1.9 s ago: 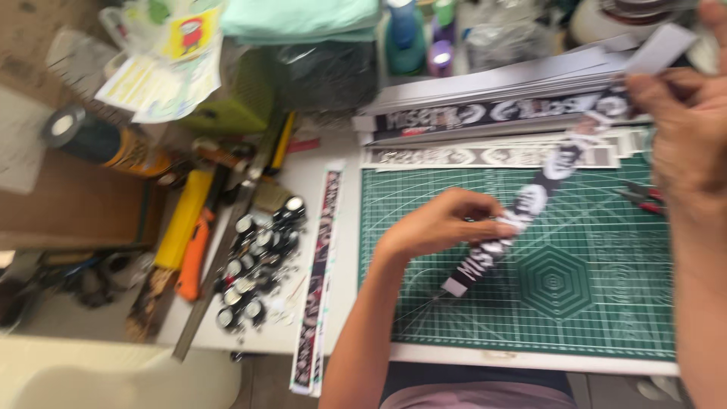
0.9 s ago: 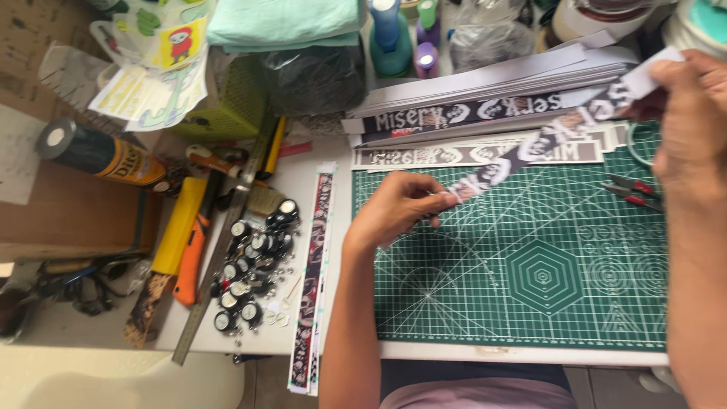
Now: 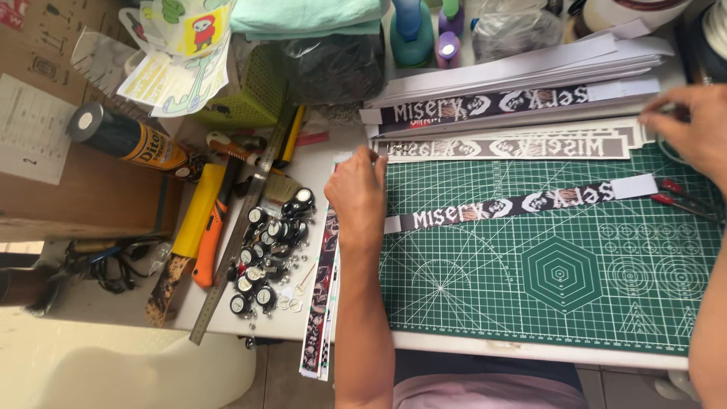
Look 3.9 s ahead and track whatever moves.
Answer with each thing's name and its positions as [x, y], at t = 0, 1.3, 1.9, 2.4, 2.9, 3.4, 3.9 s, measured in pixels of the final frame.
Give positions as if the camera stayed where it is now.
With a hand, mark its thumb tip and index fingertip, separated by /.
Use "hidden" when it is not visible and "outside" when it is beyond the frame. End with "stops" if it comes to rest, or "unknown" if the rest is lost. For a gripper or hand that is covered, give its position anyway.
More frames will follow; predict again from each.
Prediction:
white paper strip with gray mirrored print: [485, 147] [486, 149] [499, 135] [510, 130] [497, 130] [505, 131] [507, 133]
left hand: [384, 158]/[371, 164] [375, 149]/[364, 142] [375, 157]/[370, 146] [399, 159]/[401, 151] [355, 158]/[356, 153] [407, 165]/[402, 145] [417, 156]/[416, 150]
right hand: [635, 123]/[646, 118] [605, 107]/[606, 102] [623, 100]/[624, 98] [632, 99]/[626, 93] [626, 97]/[618, 89] [625, 98]/[617, 92] [620, 97]/[610, 90]

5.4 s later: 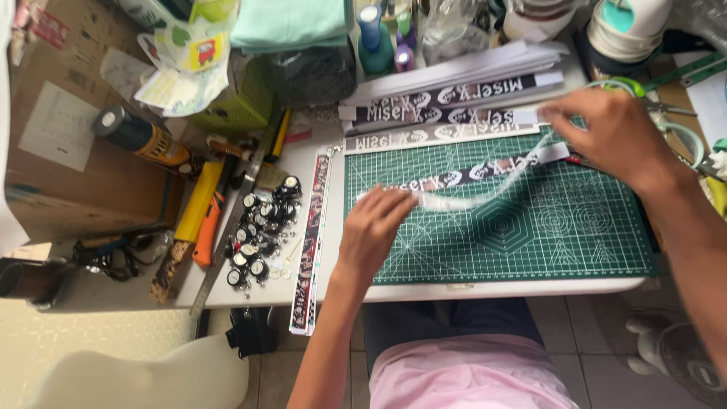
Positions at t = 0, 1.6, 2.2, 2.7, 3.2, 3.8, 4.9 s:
black printed MiserX lanyard strap: [466, 175] [474, 181] [488, 233] [490, 237] [484, 240] [477, 234] [490, 242]
white paper strip with gray mirrored print: [483, 201] [482, 231] stops
left hand: [398, 209]/[410, 195] [374, 197]/[368, 188] [363, 234]/[361, 230] [366, 242]/[363, 236] [363, 239]/[360, 234] [365, 235]/[361, 228] [371, 236]/[367, 229]
right hand: [551, 116]/[548, 106] [585, 177]/[586, 169] [615, 232]/[611, 223] unknown

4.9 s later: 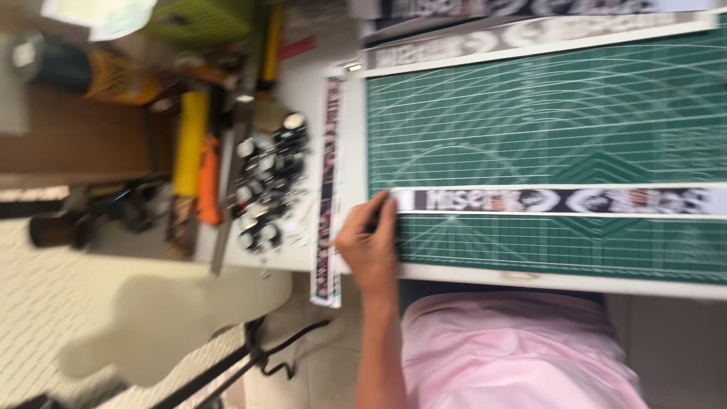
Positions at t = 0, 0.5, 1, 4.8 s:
black printed MiserX lanyard strap: [565, 201] [552, 201] [546, 203] [553, 208]

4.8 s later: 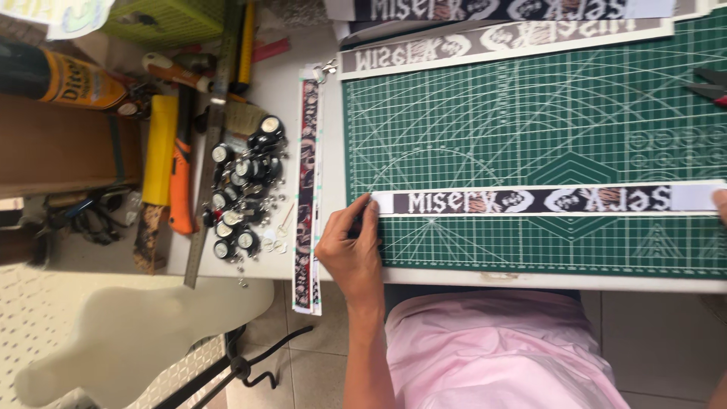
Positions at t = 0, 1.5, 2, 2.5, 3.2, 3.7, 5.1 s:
left hand: [373, 204]/[366, 193] [374, 200]/[368, 191] [375, 202]/[369, 192] [373, 204]/[366, 193] [375, 203]/[369, 194] [376, 205]/[366, 193] [394, 221]/[399, 204]

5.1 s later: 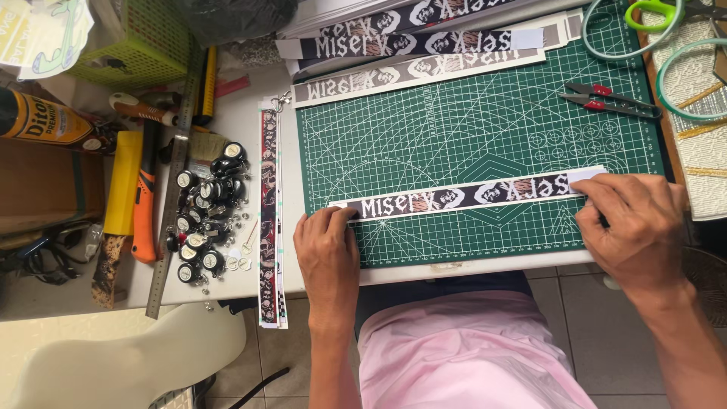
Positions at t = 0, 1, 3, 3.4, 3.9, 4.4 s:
red-handled thread snips: [605, 99] [605, 99] [605, 99] [605, 99] [605, 99] [587, 78]
left hand: [347, 224]/[350, 208] [497, 257]/[460, 199] [511, 272]/[468, 195] [528, 266]/[474, 192] [533, 245]/[484, 183] [510, 108]/[502, 65]
right hand: [591, 198]/[580, 188] [599, 207]/[601, 177] [605, 215]/[606, 185] [614, 206]/[620, 176] [684, 151]/[681, 137] [594, 103]/[608, 60]

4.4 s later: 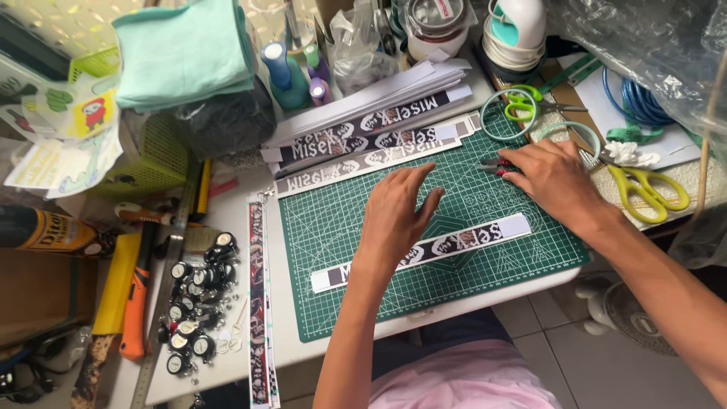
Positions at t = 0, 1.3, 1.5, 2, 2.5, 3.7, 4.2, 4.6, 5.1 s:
red-handled thread snips: [502, 167] [623, 155] [586, 182] [563, 248] [536, 224] [514, 241] [517, 238] stops
thin green tape roll: [573, 143] [573, 143] [578, 145] [493, 198] [448, 242] [447, 248] [456, 255] [469, 271] [461, 302]
left hand: [440, 190]/[429, 164] [451, 200]/[444, 178] [452, 199]/[447, 179] [502, 235]/[467, 157] [484, 262]/[450, 199] [467, 259]/[433, 204] [485, 272]/[455, 218] [497, 307]/[463, 235] [485, 313]/[460, 234]
right hand: [505, 183]/[505, 155] [585, 158]/[602, 132] [561, 179]/[574, 159] [514, 244]/[517, 232] [489, 236]/[482, 212] [464, 251]/[459, 227] [470, 240]/[471, 228] [471, 233]/[472, 223] [466, 241]/[466, 231]

